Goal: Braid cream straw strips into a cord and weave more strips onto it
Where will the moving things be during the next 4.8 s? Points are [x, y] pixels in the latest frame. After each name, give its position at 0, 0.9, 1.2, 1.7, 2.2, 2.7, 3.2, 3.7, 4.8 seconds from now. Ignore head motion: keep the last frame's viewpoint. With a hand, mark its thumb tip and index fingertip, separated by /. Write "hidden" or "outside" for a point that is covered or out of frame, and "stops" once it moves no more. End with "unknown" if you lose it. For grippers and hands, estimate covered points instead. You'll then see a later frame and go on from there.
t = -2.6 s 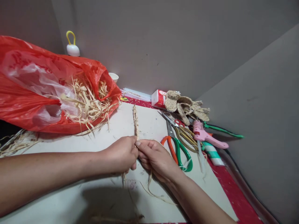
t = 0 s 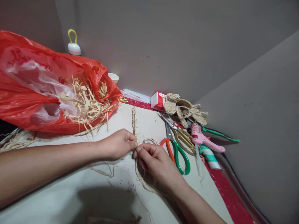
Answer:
left hand: [139, 146]/[136, 156] [143, 140]/[133, 146] [146, 143]/[136, 150] [143, 143]/[135, 151] [141, 144]/[137, 154] [137, 145]/[134, 152] [136, 153]/[136, 162] [139, 160]/[140, 161] [133, 146]/[134, 153]
right hand: [135, 147]/[135, 158] [152, 155]/[156, 174] [138, 146]/[136, 148] [137, 147]/[141, 156] [138, 145]/[143, 157] [138, 145]/[145, 158] [136, 145]/[142, 158] [134, 146]/[143, 158] [137, 148]/[139, 157]

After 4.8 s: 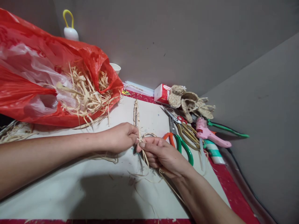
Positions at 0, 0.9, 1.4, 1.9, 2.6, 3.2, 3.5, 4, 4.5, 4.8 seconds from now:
braided cream straw cord: [139, 128] [137, 127] [137, 128] [141, 128] [139, 126] [140, 128] [138, 127] [134, 127] [134, 135] [132, 125]
thin cream straw strip: hidden hidden hidden hidden hidden hidden hidden hidden [82, 89] [89, 81]
left hand: [135, 140]/[136, 147] [138, 141]/[134, 145] [142, 140]/[138, 144] [147, 138]/[141, 141] [146, 138]/[139, 142] [146, 140]/[142, 143] [142, 143]/[141, 145] [136, 146]/[138, 147] [138, 148]/[141, 147] [136, 149]/[139, 148]
right hand: [140, 142]/[141, 151] [142, 143]/[147, 153] [135, 149]/[139, 163] [131, 176]/[138, 191] [143, 135]/[140, 148] [155, 137]/[164, 152] [174, 121]/[175, 132] [139, 110]/[143, 121] [83, 90]/[86, 93] [87, 85]/[101, 90]

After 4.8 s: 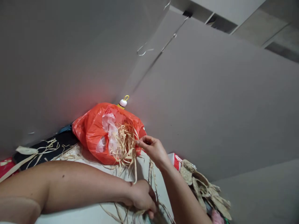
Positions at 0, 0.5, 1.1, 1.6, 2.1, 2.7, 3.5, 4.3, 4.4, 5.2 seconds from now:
braided cream straw cord: [154, 185] [155, 186] [159, 189] [163, 191] [162, 191] [163, 191] [162, 190] [164, 190] [164, 189] [160, 190]
thin cream straw strip: [137, 138] [171, 137] [190, 199] [189, 219] outside outside outside outside outside hidden
left hand: [154, 215]/[158, 216] [156, 212]/[155, 212] [161, 210]/[158, 212] [166, 209]/[162, 211] [165, 210]/[162, 212] [165, 209]/[162, 211] [164, 209]/[162, 211] [163, 208]/[162, 212] [163, 208]/[162, 213] [155, 205]/[157, 216]
right hand: [136, 140]/[141, 146] [168, 139]/[168, 137] [194, 202]/[186, 199] outside/[183, 221] outside outside outside [166, 206]/[167, 221] [166, 206]/[167, 221] [160, 208]/[160, 220]

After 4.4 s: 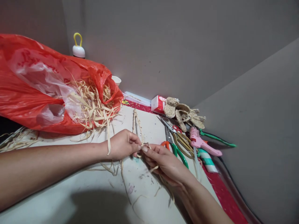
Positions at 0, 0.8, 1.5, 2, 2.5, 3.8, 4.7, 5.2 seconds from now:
braided cream straw cord: [141, 134] [139, 135] [138, 136] [138, 137] [139, 124] [142, 135] [141, 137] [138, 136]
left hand: [142, 149]/[141, 153] [135, 149]/[138, 156] [134, 164]/[139, 165] unknown
right hand: [142, 147]/[146, 157] [139, 150]/[140, 159] [141, 147]/[150, 160] [140, 150]/[138, 157] [145, 147]/[152, 159] [146, 147]/[151, 158] [141, 153]/[145, 159] [137, 155]/[140, 160]

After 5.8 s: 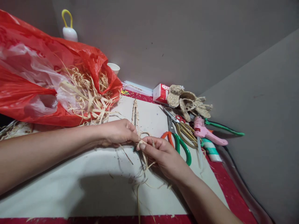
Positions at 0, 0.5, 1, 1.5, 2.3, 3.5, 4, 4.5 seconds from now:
left hand: [144, 143]/[136, 143] [141, 142]/[137, 142] [140, 141]/[138, 142] [143, 141]/[141, 141] [141, 143]/[139, 145] [142, 142]/[138, 147] [143, 142]/[141, 148] [145, 143]/[142, 149]
right hand: [139, 146]/[140, 151] [144, 139]/[143, 150] [157, 137]/[152, 134] [143, 144]/[145, 145] [143, 142]/[145, 146] [142, 144]/[139, 148] [147, 141]/[149, 145] [145, 143]/[150, 148]

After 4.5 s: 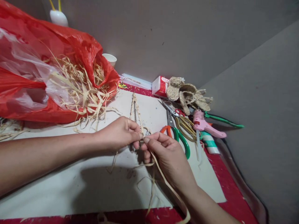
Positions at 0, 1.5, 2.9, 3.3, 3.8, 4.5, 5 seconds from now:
left hand: [143, 138]/[140, 144] [143, 134]/[137, 140] [134, 138]/[136, 147] [137, 149]/[138, 151] [140, 154]/[139, 154] [140, 140]/[137, 146] [141, 139]/[139, 149]
right hand: [143, 138]/[148, 143] [136, 137]/[133, 144] [136, 134]/[137, 147] [135, 135]/[146, 150] [136, 138]/[145, 148] [141, 139]/[142, 147] [141, 139]/[142, 149]

